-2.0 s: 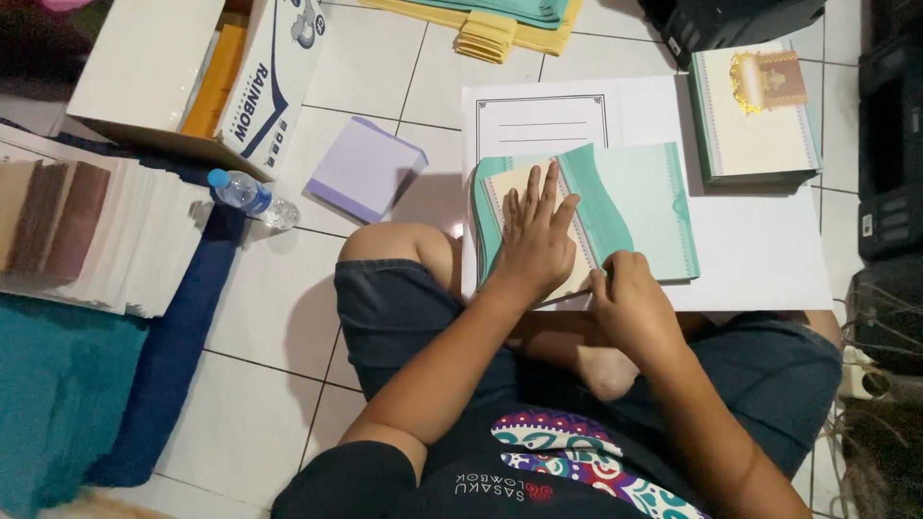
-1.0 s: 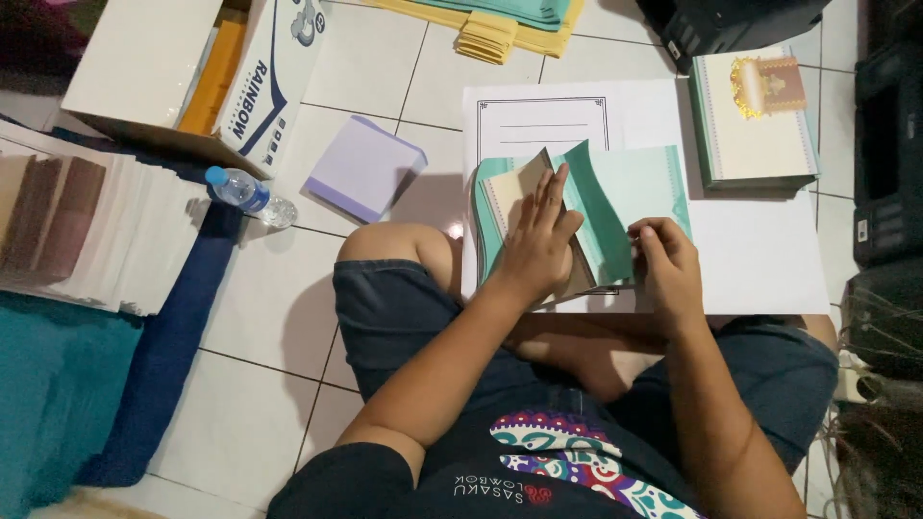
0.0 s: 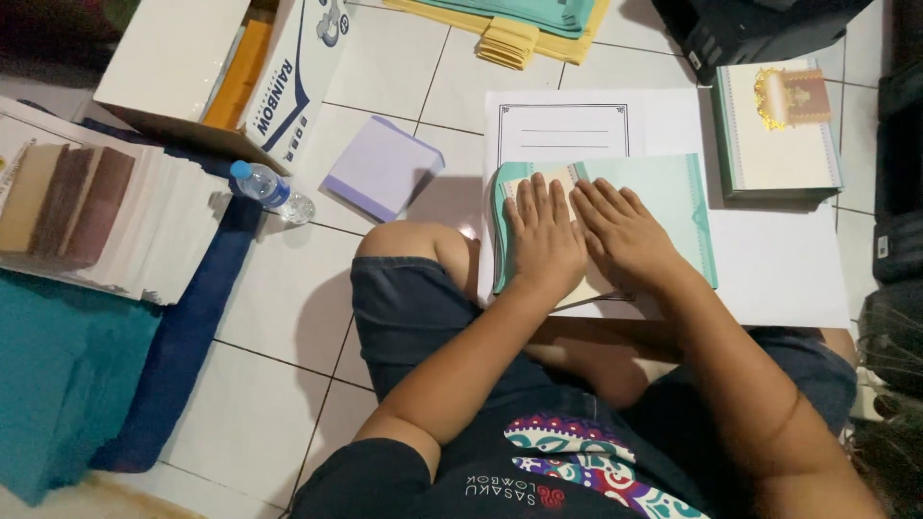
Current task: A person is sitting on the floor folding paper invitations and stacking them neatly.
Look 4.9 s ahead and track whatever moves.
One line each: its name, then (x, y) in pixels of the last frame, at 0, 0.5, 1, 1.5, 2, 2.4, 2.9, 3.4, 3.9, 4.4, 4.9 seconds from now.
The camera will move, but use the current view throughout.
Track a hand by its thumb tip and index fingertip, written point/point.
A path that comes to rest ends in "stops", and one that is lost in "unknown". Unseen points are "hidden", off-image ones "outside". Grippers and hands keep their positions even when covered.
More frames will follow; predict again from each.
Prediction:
cream and teal paper invitation: (562, 234) (561, 232) (559, 229) (565, 230) (562, 226) (661, 234) (761, 126) (777, 126) stops
cream and teal paper invitation: (660, 202) (660, 202) (660, 202) (660, 202) (660, 202) (660, 202) (660, 202) (660, 202) (645, 216) (598, 221) (583, 227)
left hand: (575, 223)/(556, 183) (575, 224)/(557, 181) (575, 226)/(556, 183) (575, 229)/(558, 186) (566, 292)/(587, 257) (611, 232)/(650, 202) (616, 256)/(619, 221) (622, 263)/(615, 220) (614, 257)/(610, 227) (585, 219)/(569, 164) (586, 232)/(584, 194)
right hand: (586, 235)/(574, 192) (597, 262)/(592, 219) (602, 269)/(595, 222) (583, 223)/(576, 182) (633, 246)/(614, 215) (686, 250)/(687, 232) (804, 153)/(815, 143) (669, 255)/(702, 240) (712, 288)/(667, 238) (619, 278)/(606, 251) (611, 219)/(596, 181)

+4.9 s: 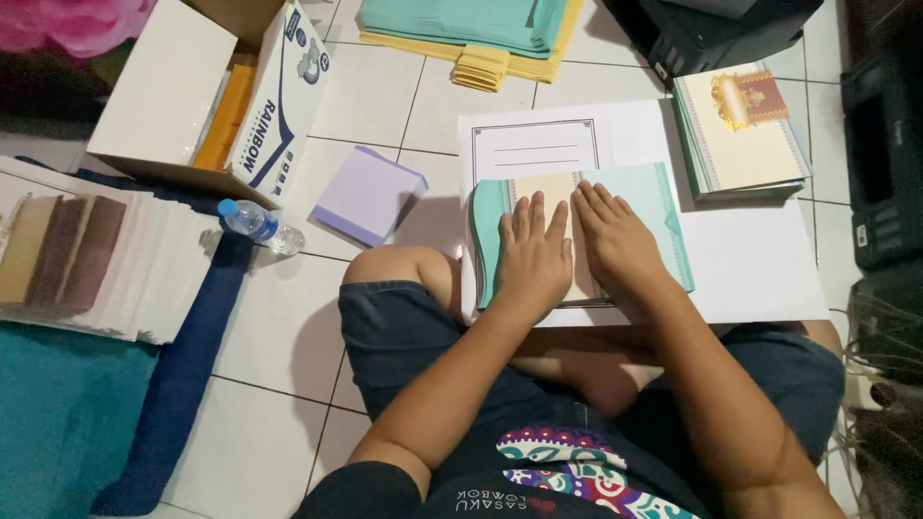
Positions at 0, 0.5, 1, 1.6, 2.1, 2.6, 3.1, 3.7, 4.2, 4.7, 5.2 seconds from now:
cream and teal paper invitation: (548, 239) (542, 240) (544, 233) (557, 238) (573, 256) (579, 227) (554, 238) (543, 243) (549, 244) (545, 242) (571, 242)
left hand: (568, 242)/(564, 205) (570, 240)/(563, 203) (571, 238)/(564, 200) (566, 254)/(574, 216) (566, 241)/(579, 226) (523, 209)/(479, 163) (579, 236)/(560, 187) (564, 239)/(561, 201) (566, 239)/(560, 199) (568, 239)/(562, 197) (553, 236)/(561, 215)
right hand: (591, 228)/(574, 192) (597, 213)/(576, 177) (596, 225)/(576, 191) (606, 284)/(590, 243) (665, 258)/(658, 232) (603, 258)/(604, 234) (593, 269)/(583, 249) (586, 240)/(570, 203) (572, 218)/(563, 181) (576, 236)/(569, 196) (597, 270)/(600, 229)

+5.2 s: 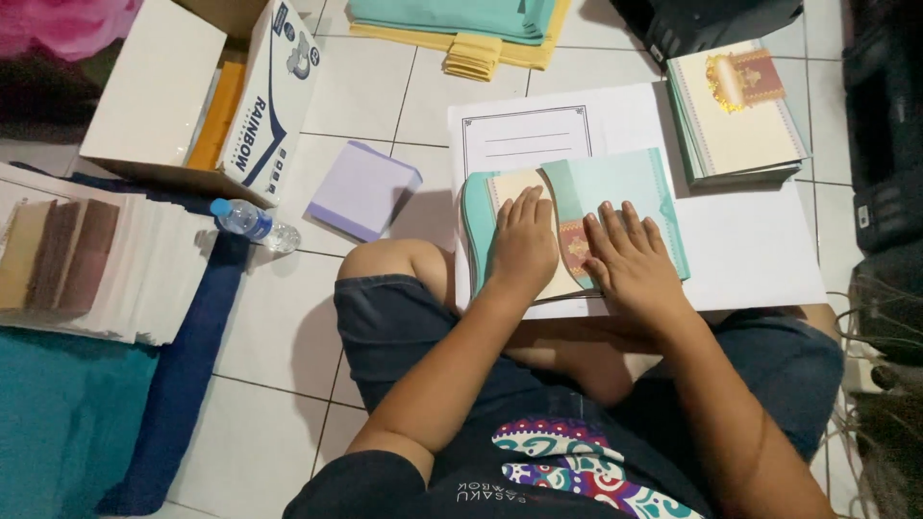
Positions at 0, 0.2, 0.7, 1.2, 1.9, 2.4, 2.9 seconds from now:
left hand: (542, 227)/(550, 205) (552, 229)/(557, 236) (565, 234)/(580, 233) (539, 231)/(563, 196) (545, 231)/(577, 214) (553, 224)/(564, 237) (559, 228)/(580, 221)
right hand: (587, 260)/(590, 219) (603, 248)/(610, 211) (624, 233)/(612, 219) (592, 257)/(596, 239) (600, 249)/(579, 250) (600, 249)/(582, 236) (595, 250)/(594, 217)

